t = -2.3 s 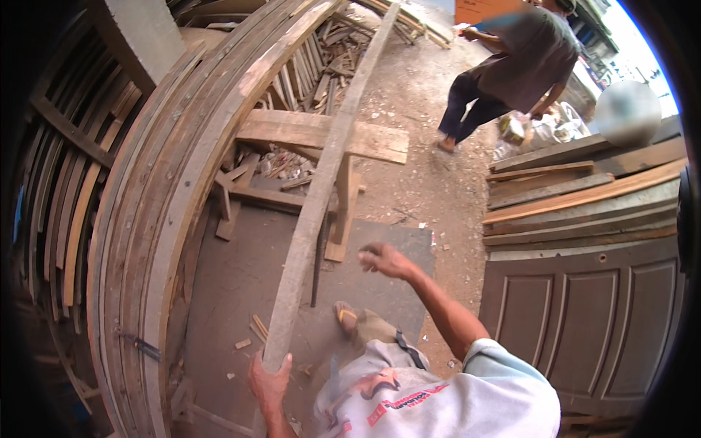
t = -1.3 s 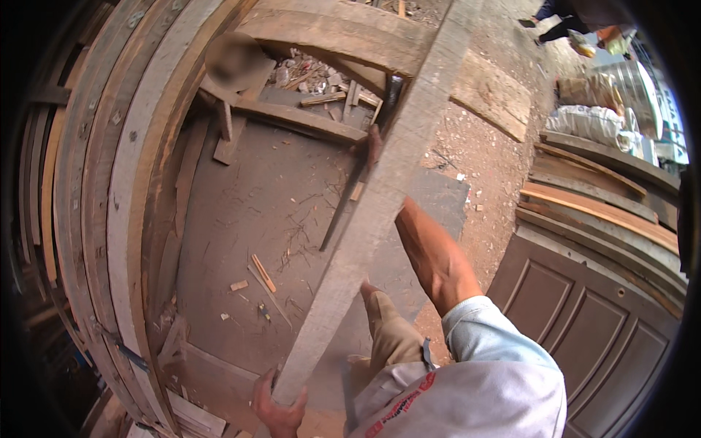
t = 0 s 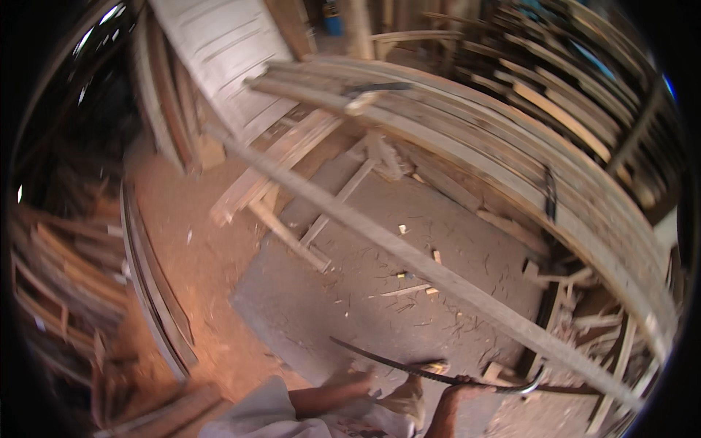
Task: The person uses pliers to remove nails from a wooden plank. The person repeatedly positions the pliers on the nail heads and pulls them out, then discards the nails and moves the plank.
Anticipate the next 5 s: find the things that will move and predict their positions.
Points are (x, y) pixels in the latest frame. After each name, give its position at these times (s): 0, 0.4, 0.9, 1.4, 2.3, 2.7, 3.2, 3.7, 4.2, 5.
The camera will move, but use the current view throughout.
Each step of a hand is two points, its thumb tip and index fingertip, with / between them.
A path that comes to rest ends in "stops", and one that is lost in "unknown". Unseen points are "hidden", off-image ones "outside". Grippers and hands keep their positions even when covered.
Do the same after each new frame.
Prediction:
ribbed steel crowbar: (438, 377) (373, 377) (248, 299) (144, 188) (244, 76) (245, 84) (238, 92) (260, 131) (252, 151) (228, 217)
left hand: (392, 375)/(385, 375) (333, 367)/(341, 369) (201, 299)/(206, 303) (113, 186)/(118, 171) (228, 78)/(220, 76) (231, 87)/(226, 86) (231, 96)/(225, 95) (249, 121)/(244, 119) (256, 158)/(255, 146) (233, 227)/(241, 217)
right hand: (496, 388)/(475, 380) (439, 373)/(410, 369) (296, 274)/(285, 282) (214, 156)/(200, 175) (189, 4)/(189, 8) (199, 0)/(200, 6) (187, 8)/(188, 19) unknown

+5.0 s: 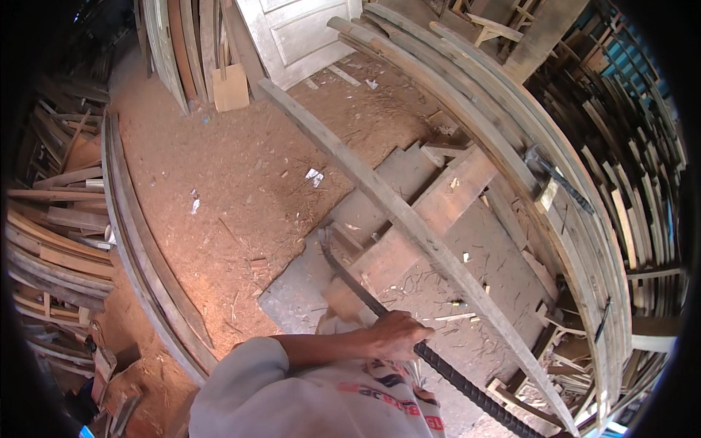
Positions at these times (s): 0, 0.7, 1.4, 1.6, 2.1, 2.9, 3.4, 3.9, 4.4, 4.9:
ribbed steel crowbar: (422, 350) (457, 411) (448, 346) (418, 317) (406, 293) (407, 293) (398, 298) (400, 293) (397, 302) (406, 297)
left hand: (412, 351)/(423, 336) (456, 422)/(460, 412) (397, 345)/(395, 328) (333, 342)/(323, 337) (292, 332)/(292, 330) (303, 287)/(312, 287) (305, 283)/(307, 282) (315, 285)/(317, 280) (310, 304)/(297, 280) (315, 297)/(303, 283)

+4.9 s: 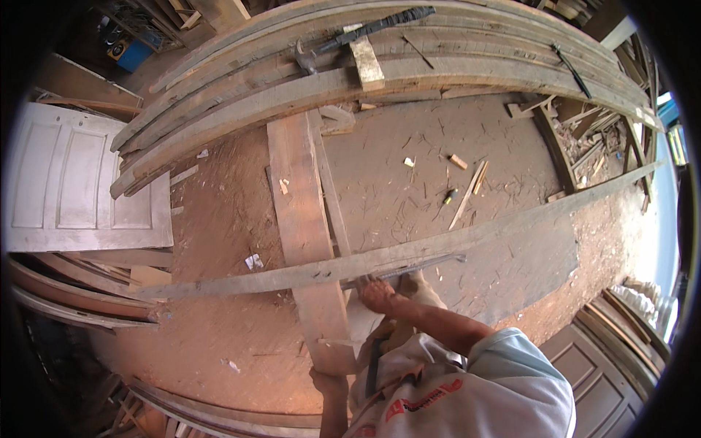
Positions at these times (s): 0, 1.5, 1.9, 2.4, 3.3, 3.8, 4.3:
long gray wooden plank: (407, 253) (407, 253) (407, 253) (407, 253) (428, 255) (536, 226) (536, 226)
black-handled claw hammer: (361, 33) (343, 25) (298, 178) (278, 286) (622, 294) (648, 233) (554, 308)
small pale wood block: (365, 58) (365, 58) (365, 58) (365, 58) (365, 58) (355, 55) (306, 177)
left hand: (336, 361)/(320, 360) (317, 370)/(328, 357) (316, 366)/(329, 352) (331, 346)/(343, 341) (336, 265)/(324, 252) (372, 88)/(334, 74) (329, 251)/(340, 206)
right hand: (362, 297)/(359, 283) outside/(366, 7) (295, 137)/(310, 140) (290, 233)/(309, 226) (639, 254)/(614, 245) (598, 280)/(588, 267) (589, 268)/(579, 261)

